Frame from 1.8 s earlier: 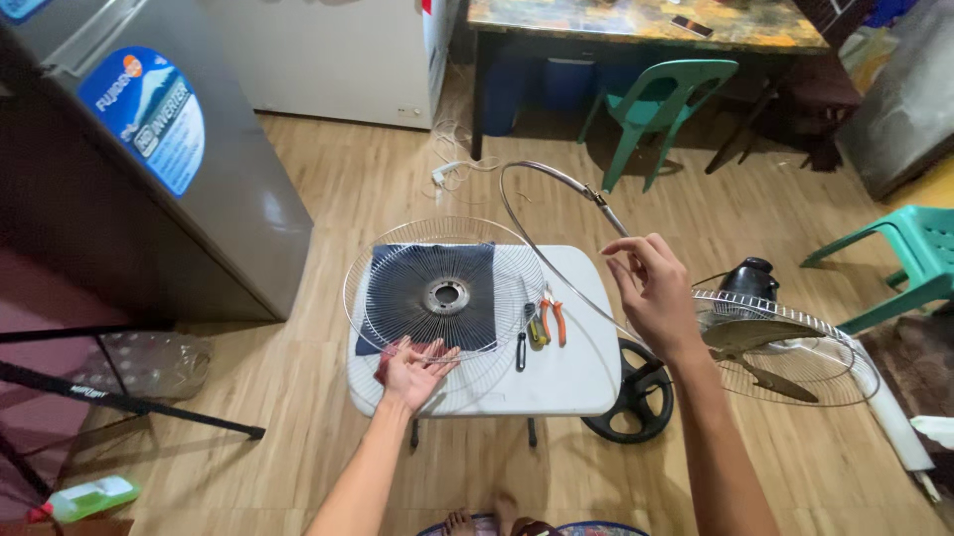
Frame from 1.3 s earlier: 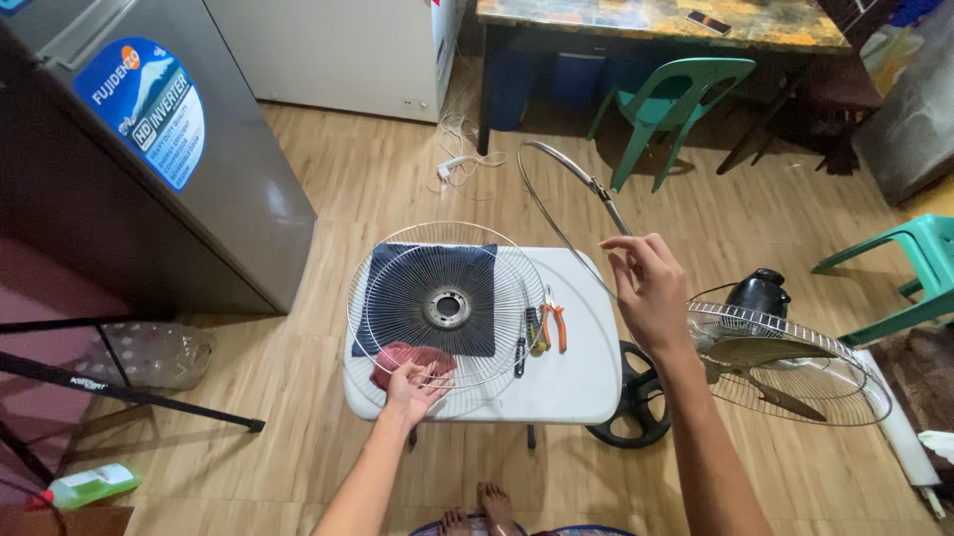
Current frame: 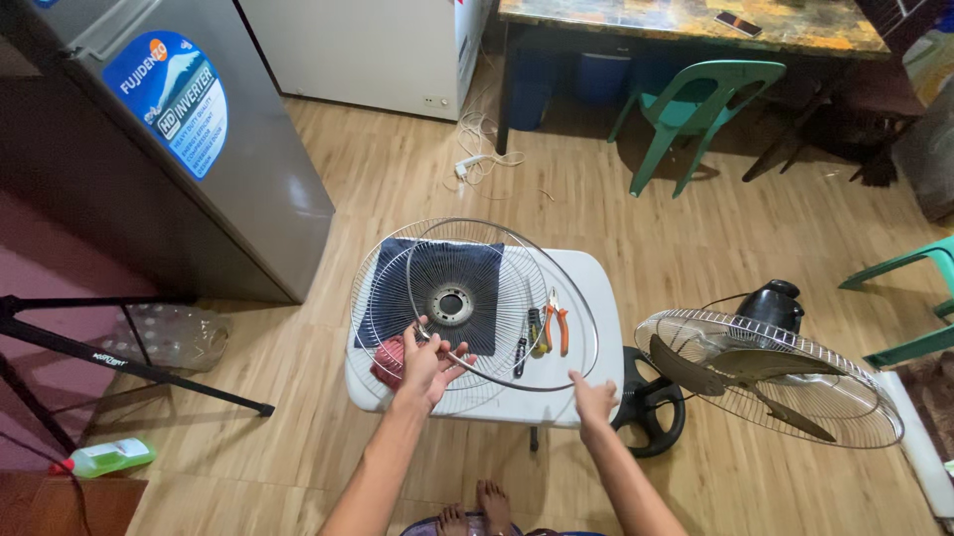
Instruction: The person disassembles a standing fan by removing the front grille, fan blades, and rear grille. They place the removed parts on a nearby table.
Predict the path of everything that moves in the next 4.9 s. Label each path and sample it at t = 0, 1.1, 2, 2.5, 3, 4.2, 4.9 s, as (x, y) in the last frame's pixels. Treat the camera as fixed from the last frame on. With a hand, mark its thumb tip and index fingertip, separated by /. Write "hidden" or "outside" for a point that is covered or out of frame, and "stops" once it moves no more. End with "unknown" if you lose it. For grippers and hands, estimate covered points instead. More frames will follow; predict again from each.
metal grille clamp ring: (502, 304) (447, 301) (448, 295) (445, 301) (442, 305) (452, 306) (452, 306)
three-blade metal fan propeller: (738, 381) (738, 381) (738, 381) (738, 381) (738, 381) (738, 381) (758, 382)
left hand: (437, 336)/(427, 321) (372, 351)/(364, 339) (380, 354)/(371, 339) (384, 360)/(362, 353) (387, 362)/(355, 358) (631, 405)/(619, 394) (642, 375)/(628, 363)
right hand: (573, 371)/(604, 375) (513, 349)/(524, 354) (510, 366)/(526, 334) (511, 375)/(520, 344) (515, 386)/(525, 355) (694, 437)/(685, 425) (747, 388)/(757, 382)

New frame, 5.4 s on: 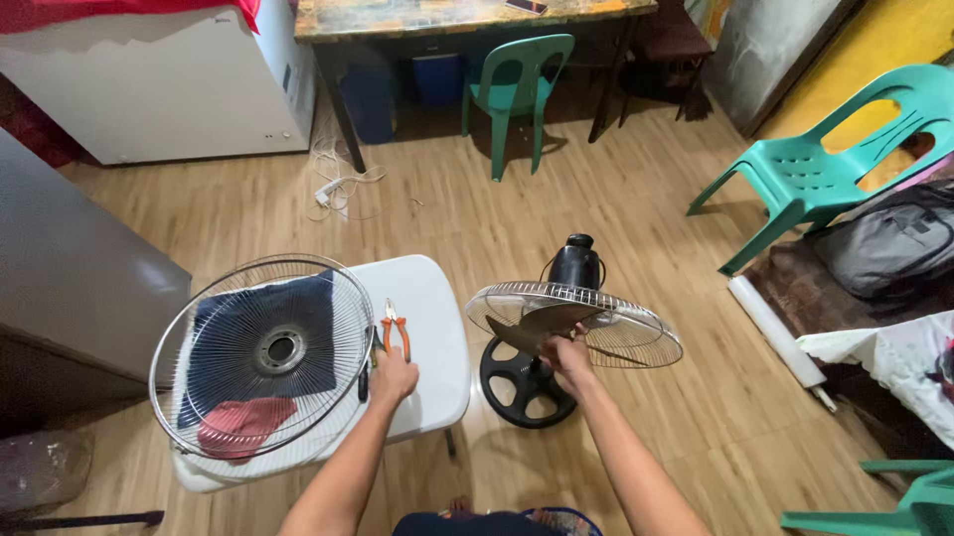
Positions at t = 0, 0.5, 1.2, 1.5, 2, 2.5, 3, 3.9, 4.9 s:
black-handled screwdriver: (364, 378) (364, 378) (369, 402) (361, 423) (474, 402) (549, 322) (549, 322) (563, 323) (575, 330)
three-blade metal fan propeller: (555, 331) (552, 328) (549, 324) (549, 322) (551, 338) (567, 337) (571, 338) (574, 339) (583, 337)
left hand: (413, 365)/(399, 353) (407, 369)/(381, 344) (381, 415)/(361, 413) (373, 433)/(357, 431) (473, 411)/(470, 398) (561, 330)/(555, 318) (558, 329)/(550, 320) (559, 331)/(559, 320) (565, 338)/(563, 338)
right hand: (551, 338)/(566, 322) (555, 339)/(557, 324) (549, 347)/(568, 317) (540, 360)/(561, 312) (583, 365)/(576, 351) (588, 344)/(596, 339) (598, 331)/(593, 328) (602, 334)/(598, 329) (598, 333)/(641, 320)

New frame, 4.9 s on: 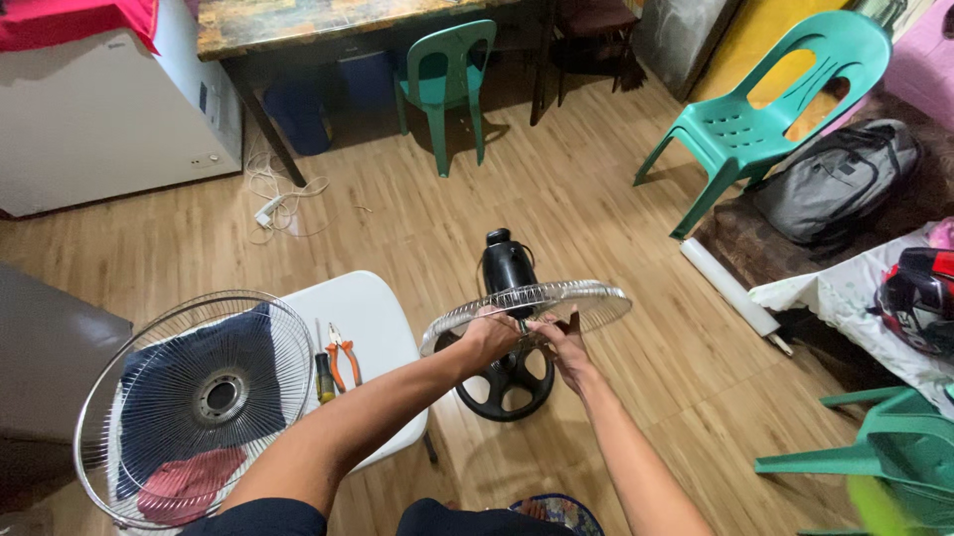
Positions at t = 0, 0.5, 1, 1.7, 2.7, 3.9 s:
right hand: (535, 327)/(579, 305) (542, 328)/(564, 309) (544, 328)/(568, 307) (545, 327)/(569, 305) (549, 324)/(550, 316) (560, 319)/(555, 312)

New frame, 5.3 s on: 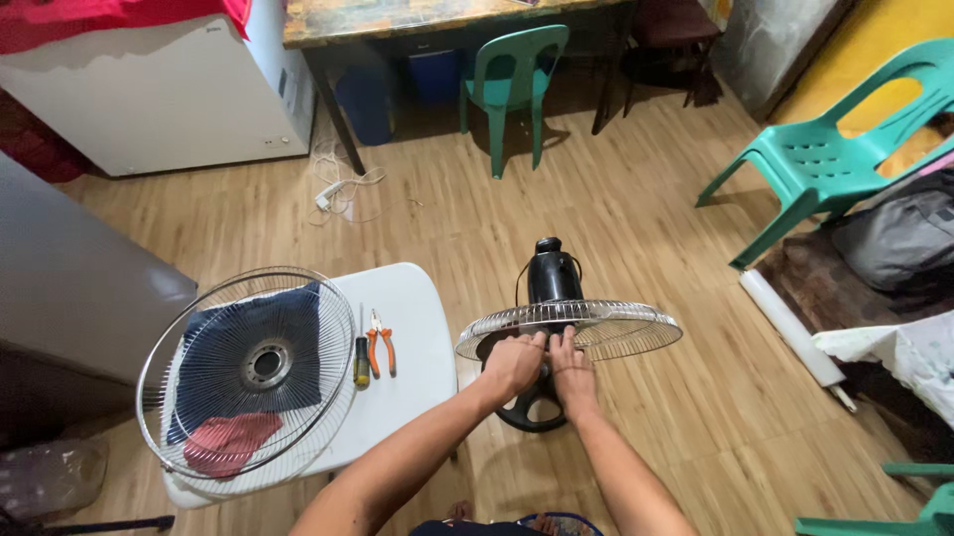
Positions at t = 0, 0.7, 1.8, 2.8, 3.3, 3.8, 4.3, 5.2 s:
round wire front fan grille: (261, 368) (261, 368) (261, 368) (288, 357) (275, 361) (229, 417) (95, 496) (261, 343)
metal grille clamp ring: (246, 371) (246, 371) (246, 371) (277, 360) (261, 364) (207, 428) (66, 512) (247, 346)
black-handled screwdriver: hidden (498, 382) (319, 418) (178, 453) (157, 456) outside outside (185, 460)
left hand: (544, 354)/(536, 346) (491, 396)/(481, 391) (321, 387)/(327, 385) (207, 443)/(192, 447) (177, 452)/(173, 434) outside/(109, 518) outside (197, 443)/(188, 433)
right hand: (563, 356)/(557, 330) (546, 365)/(536, 346) (326, 384)/(331, 379) (258, 369)/(265, 367) (267, 362)/(273, 360) (248, 301)/(255, 299) (282, 343)/(289, 339) (343, 387)/(339, 398)

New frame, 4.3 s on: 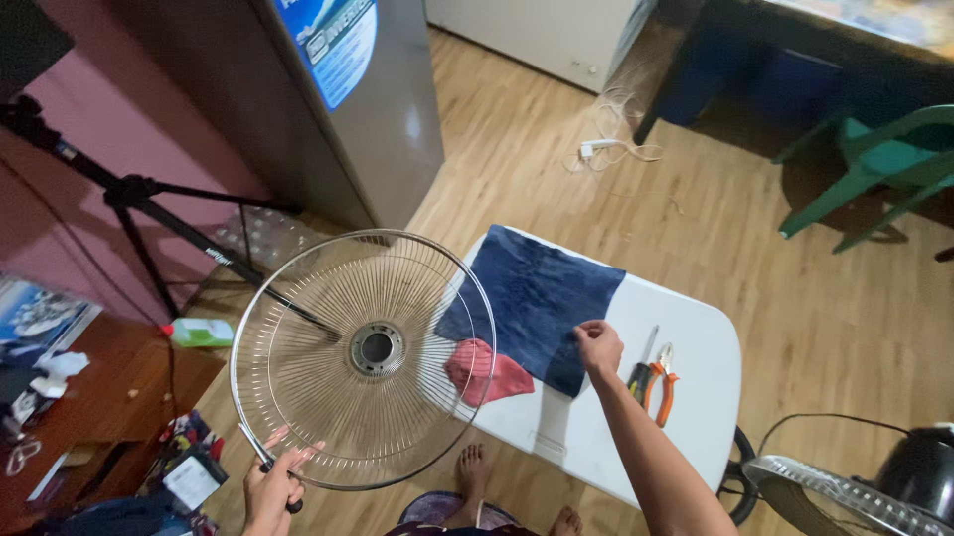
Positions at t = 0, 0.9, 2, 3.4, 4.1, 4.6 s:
round wire front fan grille: (374, 351) (538, 305) (537, 319) stops
metal grille clamp ring: (364, 359) (538, 307) (535, 319) stops
black-handled screwdriver: (268, 466) (453, 378) (534, 326) (527, 355) stops
three-blade metal fan propeller: (827, 514) (827, 514) (827, 514) outside (871, 521) (866, 523)
left hand: (294, 453)/(288, 429) (471, 372)/(462, 354) (538, 347)/(531, 335) outside outside outside
right hand: (577, 331)/(582, 330) (621, 421)/(605, 424) (585, 358)/(604, 331) outside outside outside

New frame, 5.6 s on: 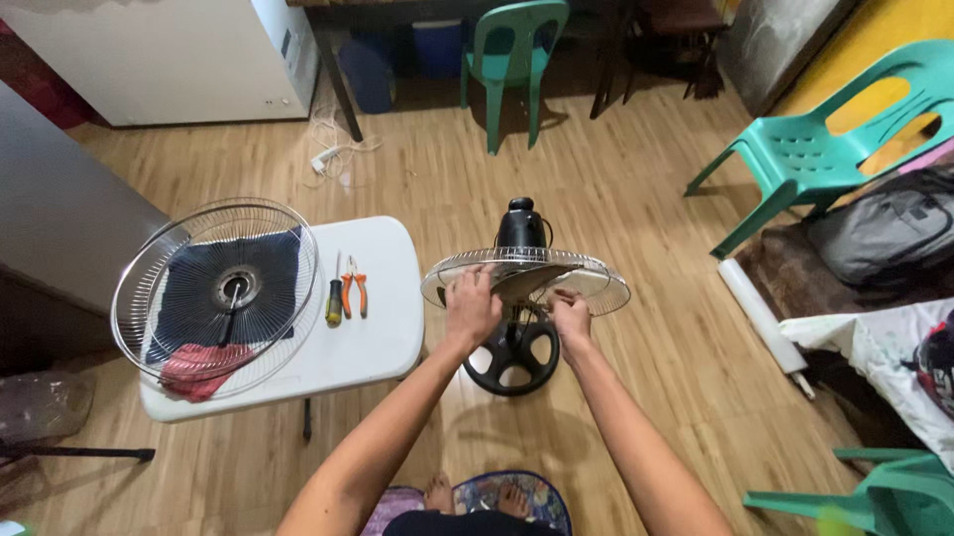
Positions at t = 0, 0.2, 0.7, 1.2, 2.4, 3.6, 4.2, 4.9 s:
three-blade metal fan propeller: (522, 289) (521, 292) (521, 294) (510, 287) (508, 340) (389, 310) (378, 326) (263, 324)
left hand: (498, 297)/(490, 264) (481, 287)/(477, 275) (497, 292)/(506, 283) (497, 279)/(496, 274) (443, 314)/(452, 276) (390, 337)/(388, 344) (375, 353)/(375, 349) (261, 352)/(258, 349)
right hand: (553, 297)/(555, 289) (562, 297)/(562, 288) (555, 312)/(555, 301) (504, 296)/(514, 287) (494, 336)/(492, 349) (416, 282)/(424, 280) (409, 294)/(419, 290) (348, 268)/(361, 259)

